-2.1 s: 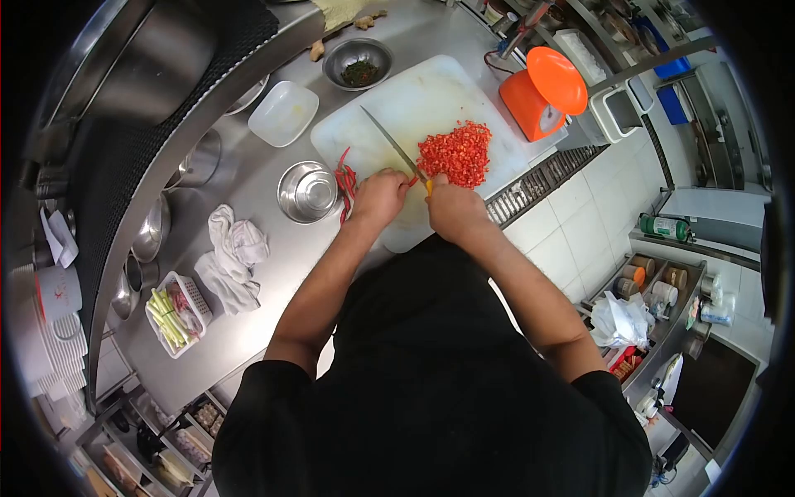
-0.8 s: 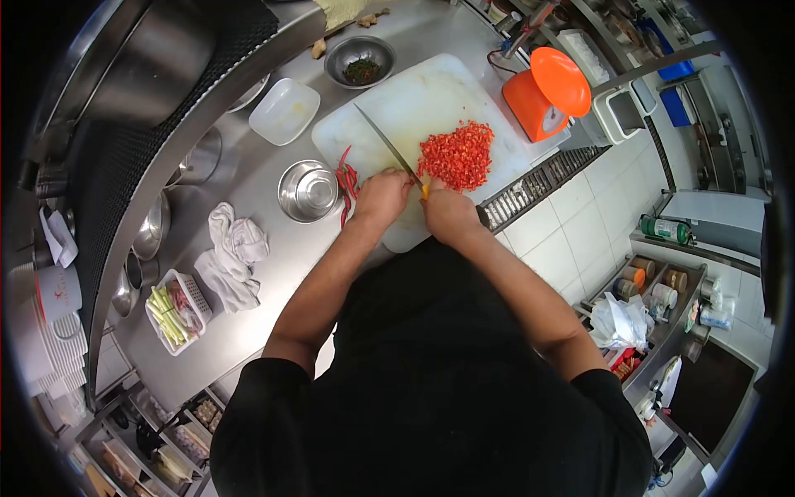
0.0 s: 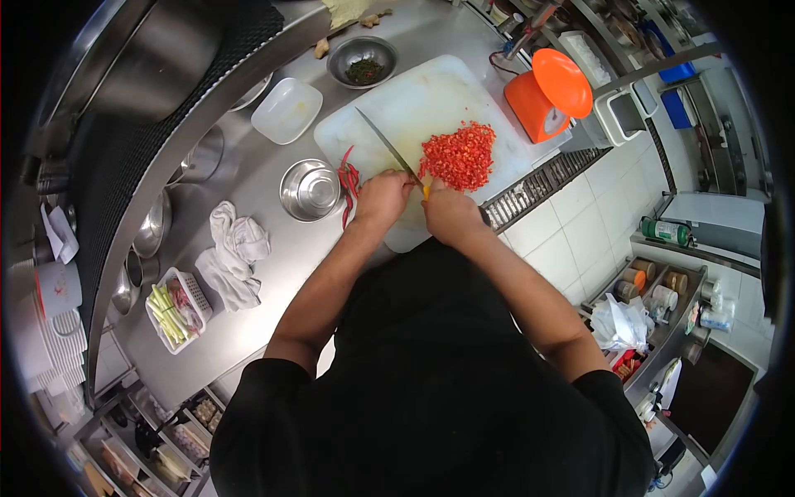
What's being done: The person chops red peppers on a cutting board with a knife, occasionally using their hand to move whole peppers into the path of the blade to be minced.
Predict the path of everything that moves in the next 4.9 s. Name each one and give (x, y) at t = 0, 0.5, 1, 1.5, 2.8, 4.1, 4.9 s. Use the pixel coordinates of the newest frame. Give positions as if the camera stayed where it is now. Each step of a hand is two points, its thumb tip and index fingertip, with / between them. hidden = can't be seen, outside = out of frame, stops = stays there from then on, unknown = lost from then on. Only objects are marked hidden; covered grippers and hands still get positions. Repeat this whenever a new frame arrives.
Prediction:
yellow-handled chef's knife: (396, 154) (397, 156) (397, 155) (395, 155) (426, 150) (419, 157) (413, 153)
left hand: (410, 186)/(408, 182) (405, 188)/(403, 183) (404, 186)/(402, 184) (404, 186)/(402, 185) (377, 187)/(378, 181) (405, 189)/(400, 189) (406, 188)/(402, 190)
right hand: (424, 203)/(439, 193) (426, 205)/(441, 193) (425, 205)/(440, 195) (421, 204)/(439, 193) (449, 199)/(466, 193) (444, 203)/(461, 194) (438, 199)/(451, 189)

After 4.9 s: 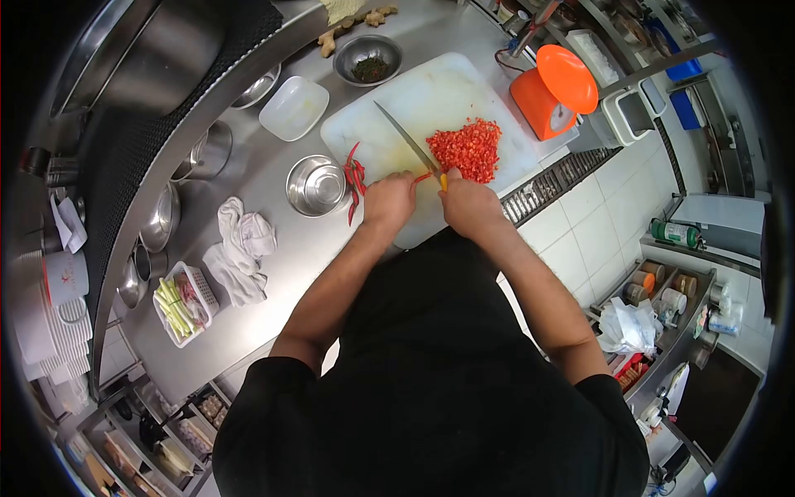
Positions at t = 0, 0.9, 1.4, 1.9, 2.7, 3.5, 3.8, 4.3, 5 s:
yellow-handled chef's knife: (417, 149) (410, 149) (409, 149) (407, 149) (406, 151) (401, 150) (402, 150) (430, 153) (432, 150)
left hand: (411, 184)/(407, 186) (412, 183)/(409, 183) (412, 185)/(409, 184) (412, 184)/(409, 182) (412, 183)/(409, 183) (413, 183)/(410, 182) (410, 183)/(409, 182) (394, 78)/(388, 64) (374, 203)/(377, 191)
right hand: (443, 195)/(456, 185) (436, 196)/(450, 186) (436, 194)/(450, 186) (434, 197)/(449, 188) (433, 197)/(448, 187) (428, 194)/(445, 186) (427, 197)/(445, 190) (452, 198)/(469, 194) (451, 197)/(469, 193)

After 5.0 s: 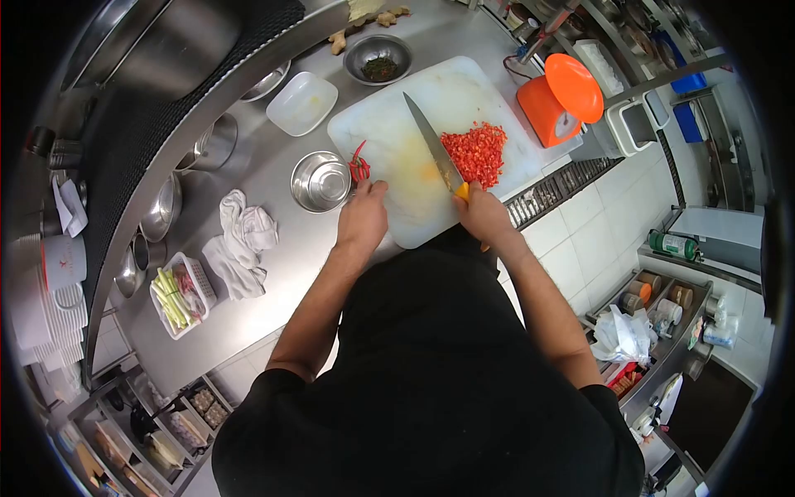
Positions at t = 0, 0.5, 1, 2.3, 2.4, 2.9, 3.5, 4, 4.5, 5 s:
yellow-handled chef's knife: (439, 152) (439, 152) (440, 152) (440, 152) (440, 152) (436, 150) (422, 155) stops
small bunch of red chili peppers: (380, 197) (380, 197) (388, 199) (420, 200) (422, 202) (429, 185) stops
left hand: (378, 201)/(382, 190) (368, 200)/(371, 193) (375, 195)/(384, 188) (420, 207)/(408, 193) (422, 211)/(411, 197) (427, 192)/(426, 184) (421, 190)/(420, 185) stops

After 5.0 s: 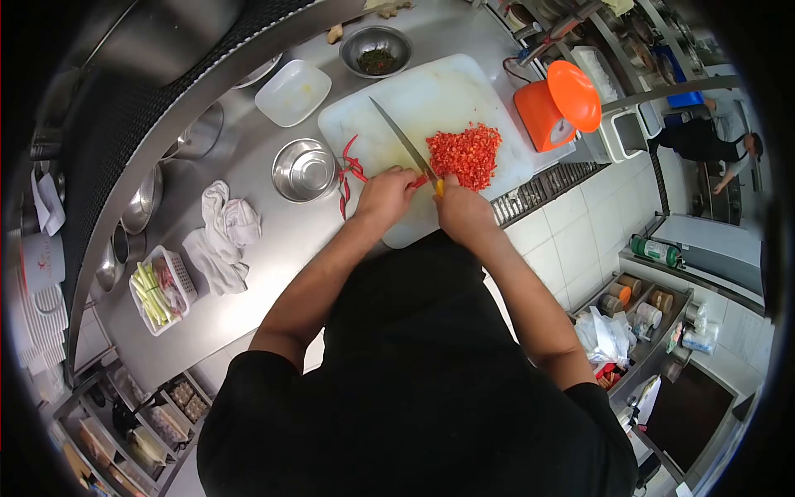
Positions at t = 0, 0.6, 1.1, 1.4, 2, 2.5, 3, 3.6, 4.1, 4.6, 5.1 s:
yellow-handled chef's knife: (412, 150) (414, 156) (409, 154) (409, 154) (403, 152) (403, 155) (400, 157) stops
right hand: (437, 198)/(454, 190) (440, 206)/(455, 198) (432, 203)/(448, 195) (436, 204)/(451, 194) (433, 209)/(445, 200) (434, 206)/(445, 199) (428, 207)/(441, 200) (424, 205)/(440, 196) (427, 209)/(440, 202) stops

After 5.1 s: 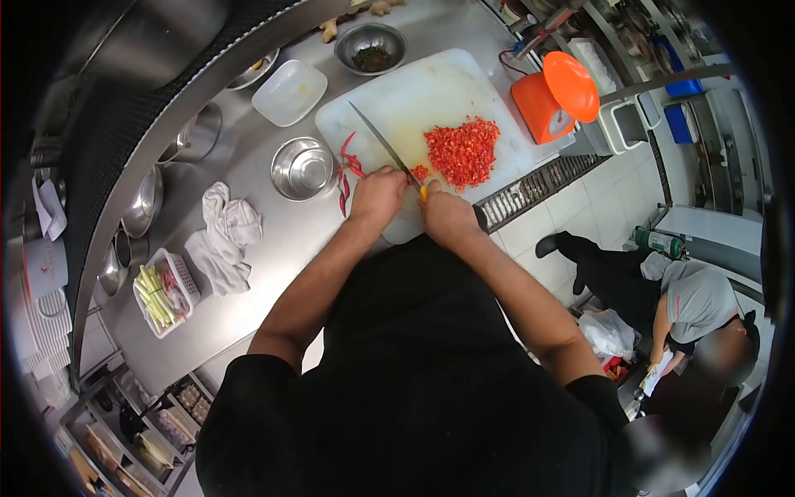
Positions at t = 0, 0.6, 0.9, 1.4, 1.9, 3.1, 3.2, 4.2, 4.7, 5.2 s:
yellow-handled chef's knife: (394, 153) (393, 153) (392, 153) (391, 152) (432, 148) (432, 145) (433, 146) (415, 150) (408, 141) (404, 144)
red chili pepper: hidden hidden hidden hidden (354, 163) hidden hidden (409, 173) (412, 174) (416, 172)
left hand: (404, 184)/(403, 182) (403, 184)/(403, 181) (403, 184)/(403, 181) (402, 184)/(400, 183) (401, 183)/(394, 181) (349, 159)/(360, 158) (351, 166)/(360, 165) (406, 178)/(406, 173) stops
right hand: (424, 205)/(437, 198) (424, 203)/(438, 194) (420, 204)/(434, 195) (421, 203)/(436, 194) (453, 198)/(469, 193) (451, 200)/(469, 196) (451, 200)/(469, 196) (438, 201)/(453, 193) (435, 193)/(449, 186) (432, 191)/(447, 180)

